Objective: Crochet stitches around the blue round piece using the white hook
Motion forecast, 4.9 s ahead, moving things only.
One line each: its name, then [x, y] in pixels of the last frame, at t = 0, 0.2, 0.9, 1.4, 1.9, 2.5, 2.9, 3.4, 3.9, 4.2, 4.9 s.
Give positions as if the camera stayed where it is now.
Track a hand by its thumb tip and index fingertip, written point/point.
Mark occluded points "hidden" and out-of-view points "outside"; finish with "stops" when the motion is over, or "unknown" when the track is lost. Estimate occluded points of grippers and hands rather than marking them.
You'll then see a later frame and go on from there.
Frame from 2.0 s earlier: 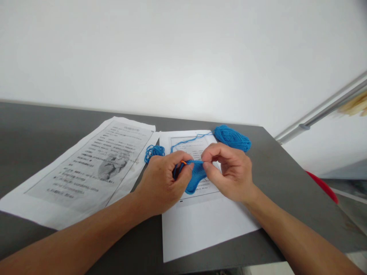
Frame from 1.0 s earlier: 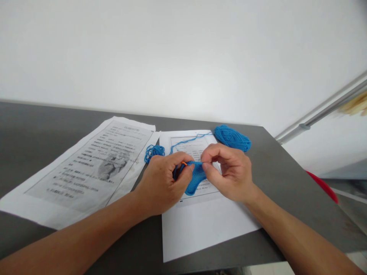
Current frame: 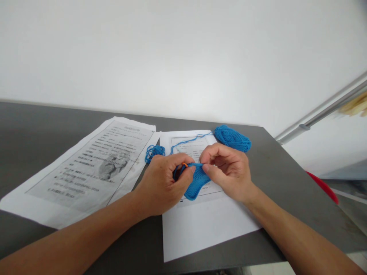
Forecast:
blue round crochet piece with orange marker: [197, 181] [197, 182] [196, 183] [196, 183] [196, 184] [195, 185] [195, 185] [195, 186] [194, 190] [196, 182] [198, 183]
right hand: [203, 166]/[204, 167] [203, 166]/[205, 168] [202, 168]/[204, 169] [203, 167]/[205, 170] [201, 169]/[204, 172] [200, 169]/[202, 171] [201, 168]/[203, 172] [200, 170]/[202, 174] [201, 169]/[201, 175] [203, 165]/[204, 169] [203, 165]/[205, 166]

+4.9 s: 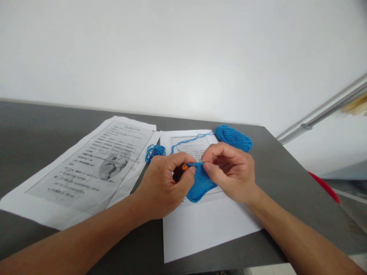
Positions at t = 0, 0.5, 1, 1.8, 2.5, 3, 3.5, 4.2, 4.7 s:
blue round crochet piece with orange marker: [199, 183] [200, 185] [200, 185] [198, 180] [197, 182] [198, 184] [166, 143] [168, 150] [166, 153]
white crochet hook: hidden hidden hidden hidden hidden hidden [194, 166] [187, 179] [172, 174]
left hand: [191, 167]/[196, 176] [191, 169]/[196, 177] [191, 170]/[195, 177] [189, 171]/[195, 161] [195, 160]/[191, 162] [197, 162]/[193, 163] [158, 122]/[152, 122] [162, 133]/[159, 130] [160, 135]/[158, 134]
right hand: [203, 164]/[206, 166] [203, 165]/[205, 169] [204, 166]/[206, 170] [204, 163]/[204, 168] [203, 163]/[203, 167] [199, 164]/[203, 167] [202, 144]/[209, 148] [208, 171]/[209, 167] [181, 199]/[175, 174]

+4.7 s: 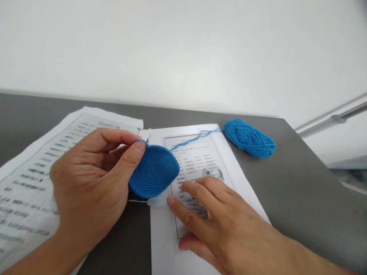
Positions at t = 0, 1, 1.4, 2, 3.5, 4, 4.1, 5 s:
blue round crochet piece with orange marker: [154, 171] [148, 163] [159, 173] [176, 186] [204, 220] [215, 210] [215, 209] [223, 200]
white crochet hook: [163, 201] [255, 209] hidden hidden hidden hidden hidden hidden
left hand: [143, 144]/[139, 141] [138, 140]/[130, 136] [148, 146]/[140, 147] [162, 159]/[156, 161] [182, 198]/[179, 173] [188, 181]/[187, 166] [182, 173]/[185, 167] [148, 149]/[146, 159]
right hand: [177, 245]/[168, 201] [243, 219]/[238, 191] unknown

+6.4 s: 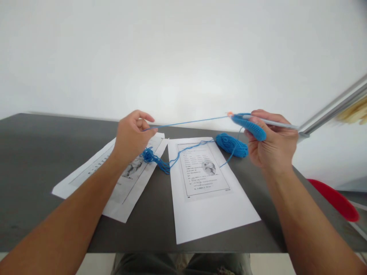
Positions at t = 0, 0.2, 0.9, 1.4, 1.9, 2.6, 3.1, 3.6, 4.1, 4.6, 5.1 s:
blue round crochet piece with orange marker: [250, 126] [258, 118] [330, 102] outside outside outside outside [280, 163] [238, 194] [233, 179] [240, 167]
white crochet hook: [268, 122] [281, 112] outside outside outside outside outside [318, 157] [274, 192] [256, 178] [265, 164]
small tangle of blue yarn: [150, 156] [142, 152] [147, 151] [99, 150] [78, 156] hidden hidden [94, 163] stops
left hand: [158, 130]/[153, 123] [141, 119]/[135, 114] [150, 150]/[148, 149] [115, 137]/[103, 138] [83, 147]/[77, 144] [123, 156]/[135, 147] [133, 159]/[135, 161] [179, 160]/[178, 149] [221, 176]/[217, 177] [172, 157]/[173, 150] [162, 162]/[159, 161]
right hand: [248, 116]/[257, 116] [255, 105]/[264, 104] [321, 89]/[352, 87] [358, 109]/outside outside outside outside [282, 148]/[292, 144] [239, 181]/[249, 178] [236, 171]/[237, 169] [244, 157]/[246, 155]

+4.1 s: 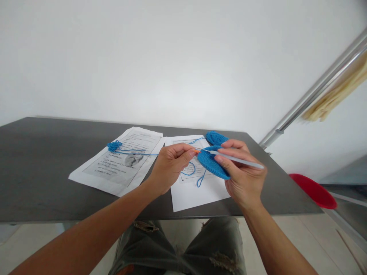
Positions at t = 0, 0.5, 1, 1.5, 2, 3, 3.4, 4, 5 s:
blue round crochet piece with orange marker: [213, 163] [216, 161] [221, 152] [210, 166] [210, 165] [212, 159] [196, 139] [192, 137] [191, 140]
white crochet hook: [234, 159] [231, 159] [237, 148] [218, 171] [218, 172] [210, 160] [194, 139] hidden hidden
left hand: [202, 151]/[201, 155] [169, 148]/[170, 144] [161, 154]/[158, 154] [161, 142]/[156, 144] [159, 140]/[154, 141] [162, 143]/[158, 143] [163, 141]/[160, 142] [166, 146]/[163, 141] [164, 143]/[160, 143]
right hand: [214, 156]/[220, 152] [217, 155]/[218, 154] [223, 144]/[224, 143] [214, 167]/[207, 165] [216, 164]/[206, 158] [207, 168]/[205, 164] [176, 150]/[189, 150] [174, 145]/[186, 148] [176, 149]/[189, 151]

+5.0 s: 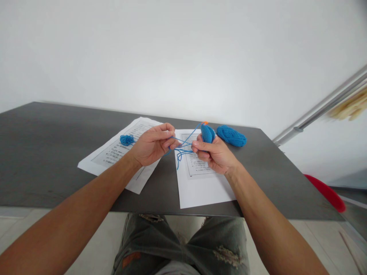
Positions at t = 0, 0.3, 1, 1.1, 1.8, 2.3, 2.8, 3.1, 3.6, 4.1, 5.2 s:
blue round crochet piece with orange marker: [208, 134] [205, 142] [273, 109] [274, 111] [311, 102] [291, 108] [224, 135] [192, 151] [182, 151] [182, 152] [178, 153]
white crochet hook: hidden hidden [271, 144] [270, 146] [292, 139] [272, 141] hidden hidden hidden hidden hidden
left hand: [178, 136]/[172, 136] [181, 146]/[171, 138] [169, 127]/[169, 130] [170, 129]/[170, 129] [172, 137]/[172, 125] [176, 141]/[177, 130] [177, 137]/[176, 128] [184, 142]/[178, 128] [187, 154]/[185, 136] [187, 154]/[187, 143] [179, 149]/[180, 142]
right hand: [191, 144]/[203, 146] [191, 154]/[205, 154] [262, 107]/[257, 117] [266, 106]/[260, 118] [312, 97]/[291, 115] [303, 99]/[280, 115] [224, 129]/[219, 139] [187, 150]/[194, 155] [181, 151]/[187, 150] [179, 158]/[184, 145] [185, 151]/[186, 153]

